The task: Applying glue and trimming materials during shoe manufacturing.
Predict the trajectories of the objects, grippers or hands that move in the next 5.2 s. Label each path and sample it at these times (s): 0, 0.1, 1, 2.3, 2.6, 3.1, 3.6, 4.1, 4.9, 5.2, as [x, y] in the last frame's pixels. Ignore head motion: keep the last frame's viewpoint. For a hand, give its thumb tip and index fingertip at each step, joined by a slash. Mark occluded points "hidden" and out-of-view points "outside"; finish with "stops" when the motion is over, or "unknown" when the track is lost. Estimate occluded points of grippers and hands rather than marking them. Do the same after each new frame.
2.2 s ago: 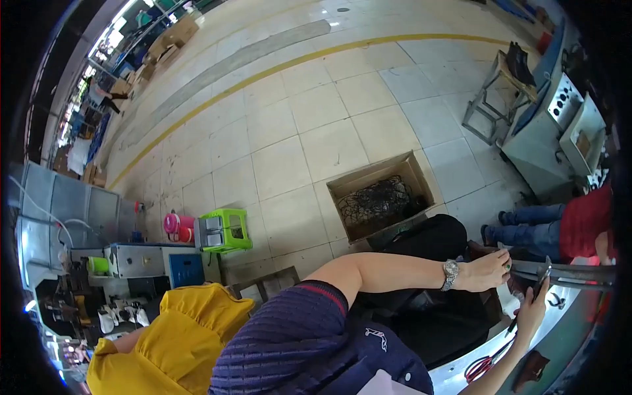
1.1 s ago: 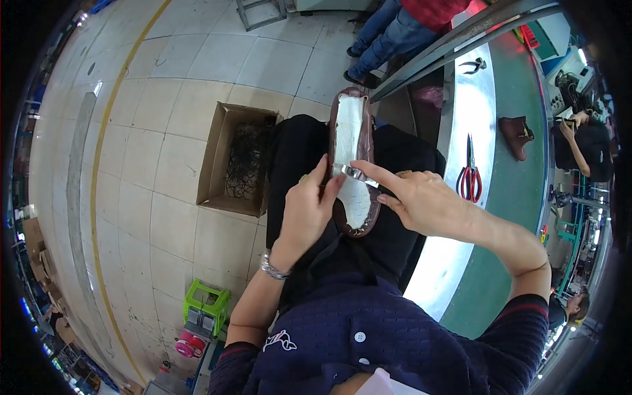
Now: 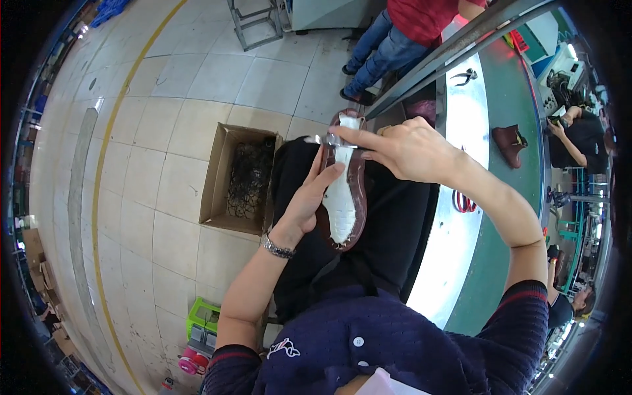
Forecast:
brown leather ankle boot: [344, 183] [345, 186] [346, 184] [344, 175] [350, 185] [369, 221] [377, 248] [373, 253] [369, 253] [367, 256]
green-handled lasting pliers: [341, 142] [344, 144] [337, 181] [332, 205] [395, 181] [415, 254] [393, 279] [384, 273] [390, 281] [383, 273]
left hand: [341, 165]/[332, 144] [346, 169]/[335, 145] [336, 188]/[330, 168] [348, 235]/[331, 176] [344, 168]/[340, 152] [362, 266]/[343, 186] [372, 234]/[362, 217] [367, 230]/[355, 216] [369, 232]/[364, 221] [368, 236]/[362, 225]
right hand: [369, 157]/[338, 124] [365, 164]/[340, 128] [363, 191]/[330, 154] [370, 223]/[335, 187] [394, 208]/[390, 173] [408, 266]/[401, 254] [386, 275]/[382, 292] [377, 282]/[397, 291] [379, 273]/[393, 299] [374, 282]/[400, 295]

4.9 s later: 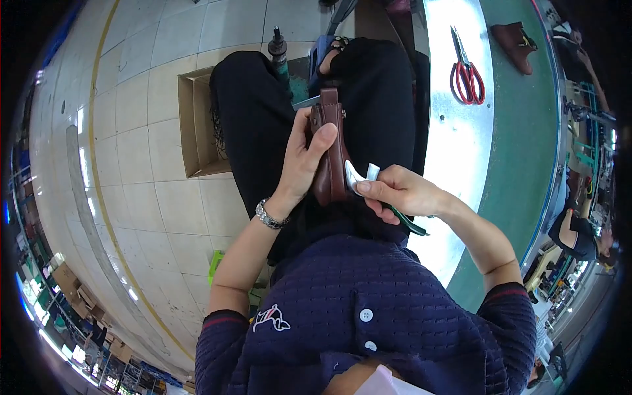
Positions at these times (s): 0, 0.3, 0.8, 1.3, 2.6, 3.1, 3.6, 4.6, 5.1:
brown leather ankle boot: [330, 153] [329, 161] [331, 143] [326, 145] [509, 131] [520, 157] stops
brown leather ankle boot: [515, 44] [515, 44] [515, 44] [515, 44] [515, 44] [515, 44] [516, 62] [352, 120] [369, 132]
green-handled lasting pliers: [377, 191] [365, 182] [379, 179] [449, 167] [451, 182] stops
left hand: [331, 126]/[331, 117] [331, 133]/[329, 123] [333, 112]/[332, 110] [288, 92]/[328, 100] [402, 39]/[413, 50] [359, 62]/[364, 65] [321, 80]/[327, 76] [347, 178]/[322, 94] [373, 153]/[342, 99]
right hand: [360, 182]/[387, 216] [353, 194]/[396, 210] [357, 175]/[386, 209] [444, 173]/[446, 171] [496, 148]/[493, 145] [511, 76]/[523, 76] [523, 58]/[525, 62] [362, 72]/[354, 78] [393, 145]/[379, 129]

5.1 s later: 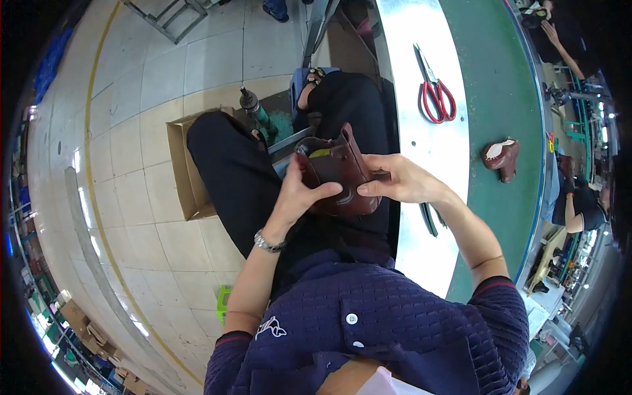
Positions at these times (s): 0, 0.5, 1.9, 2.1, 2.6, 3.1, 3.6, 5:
brown leather ankle boot: [338, 176] [335, 167] [307, 175] [306, 157] [221, 150] [253, 136] [262, 126] [270, 124]
green-handled lasting pliers: [429, 215] [429, 215] [429, 215] [429, 215] [429, 215] [426, 199] [237, 75] [225, 70]
thin black string: hidden hidden hidden hidden [181, 135] [235, 103] [252, 101] [254, 103]
left hand: [344, 195]/[314, 144] [342, 170]/[323, 142] [312, 221]/[294, 168] [313, 206]/[291, 156] [173, 108]/[196, 111] [218, 83]/[223, 84] [231, 80]/[237, 65] [234, 72]/[239, 65]
right hand: [360, 186]/[349, 170] [356, 176]/[356, 166] [331, 212]/[322, 167] [317, 219]/[320, 153] [398, 169]/[408, 143] [423, 201]/[424, 193] [287, 106]/[292, 73] [300, 98]/[277, 63]

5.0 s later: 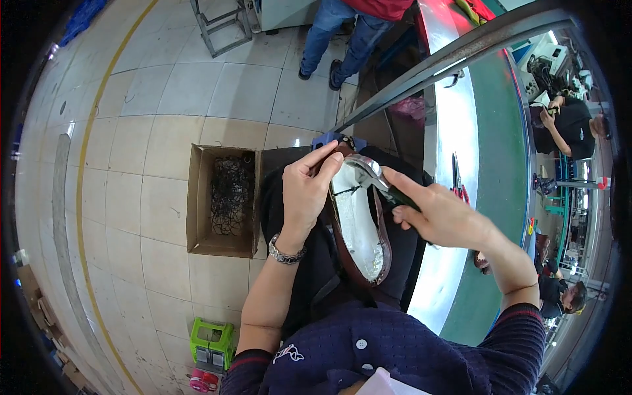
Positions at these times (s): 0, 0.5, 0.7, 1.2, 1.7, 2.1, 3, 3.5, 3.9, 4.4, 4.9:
brown leather ankle boot: [355, 215] [353, 217] [351, 218] [349, 221] [367, 263] [367, 273] [361, 286] [358, 272] [361, 272] [363, 285] [360, 278]
green-handled lasting pliers: [380, 183] [376, 152] [363, 160] [437, 168] [412, 269] [408, 283] [393, 305] [387, 297] [386, 303] [398, 307] [389, 293]
left hand: [337, 155]/[335, 144] [335, 162]/[329, 145] [339, 167]/[329, 141] [356, 228]/[337, 196] [357, 308]/[348, 231] [381, 256]/[365, 236] [366, 265]/[355, 264] [359, 244]/[351, 253] [360, 243]/[353, 253] [367, 264]/[357, 264] [360, 251]/[354, 259]
right hand: [401, 211]/[386, 170] [384, 187]/[375, 134] [385, 183]/[369, 138] [407, 196]/[409, 148] [370, 300]/[387, 263] [386, 299]/[396, 265] [381, 311]/[403, 317] [373, 300]/[382, 314] [372, 311]/[378, 313] [385, 301]/[397, 319] [378, 299]/[395, 303]

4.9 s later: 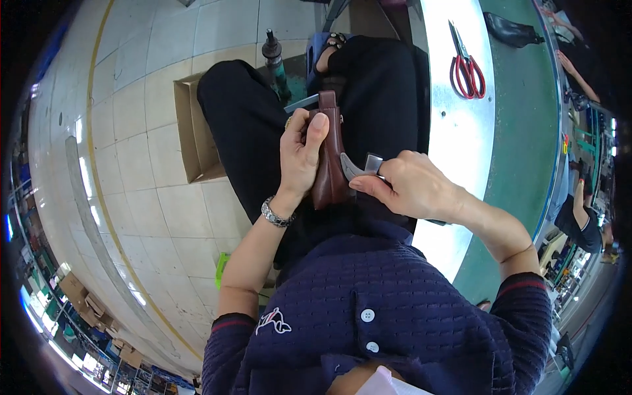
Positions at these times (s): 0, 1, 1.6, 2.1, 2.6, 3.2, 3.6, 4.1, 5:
brown leather ankle boot: [331, 156] [360, 160] [307, 89] [277, 88] [274, 82] [287, 81] [280, 75] [284, 73] [301, 71]
green-handled lasting pliers: [367, 171] [449, 154] stops
red-handled scissors: [464, 64] [464, 64] [464, 64] [464, 64] [461, 74] [314, 71] [360, 99] [473, 88] [478, 82]
thin black string: hidden hidden hidden [251, 47] [264, 48] [274, 46] [267, 40] [265, 49] hidden
left hand: [321, 116]/[321, 131] [365, 157]/[346, 128] [274, 54]/[313, 64] [243, 64]/[268, 60] [253, 79]/[261, 89] [263, 81]/[268, 86] [264, 78]/[237, 63] [272, 56]/[266, 54] [291, 104]/[287, 128]
right hand: [357, 184]/[389, 194] [367, 181]/[368, 171] [318, 125]/[333, 61] [272, 19]/[283, 18] [458, 89]/[467, 83] [350, 117]/[338, 144] [362, 136]/[380, 160] [463, 106]/[476, 98] [443, 168]/[457, 151]

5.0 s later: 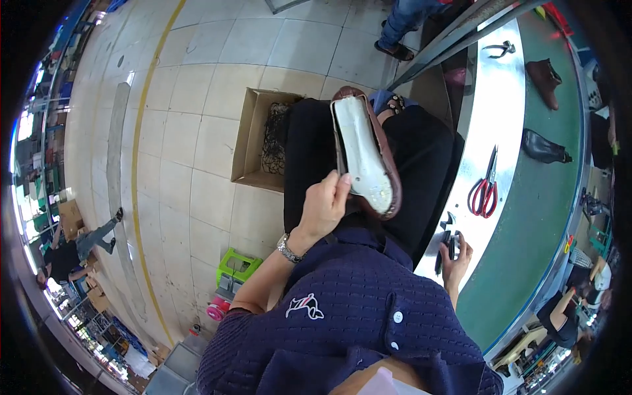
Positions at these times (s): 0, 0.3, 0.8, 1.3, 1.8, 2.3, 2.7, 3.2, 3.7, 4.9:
brown leather ankle boot: [364, 153] [398, 130] [398, 92] [399, 105] [401, 113] [392, 106] [394, 112] [395, 110] [403, 107] [400, 107]
green-handled lasting pliers: [447, 240] [449, 245] [468, 206] [459, 127] [442, 127] [468, 123] [465, 83] [450, 96] [436, 109] [399, 98]
left hand: [351, 177]/[342, 191] [420, 134]/[420, 105] [409, 64]/[393, 68] [401, 127]/[399, 70] [406, 136]/[412, 92] [402, 130]/[406, 94] [407, 131]/[412, 99] [406, 126]/[407, 100] [408, 125]/[410, 103] [369, 127]/[356, 75]
right hand: [445, 244]/[461, 234] [442, 250]/[451, 240] [447, 216]/[454, 187] [434, 128]/[427, 95] [430, 147]/[439, 114] [454, 131]/[452, 93] [444, 114]/[453, 80] [441, 117]/[446, 81] [433, 122]/[437, 85] [396, 128]/[400, 86]

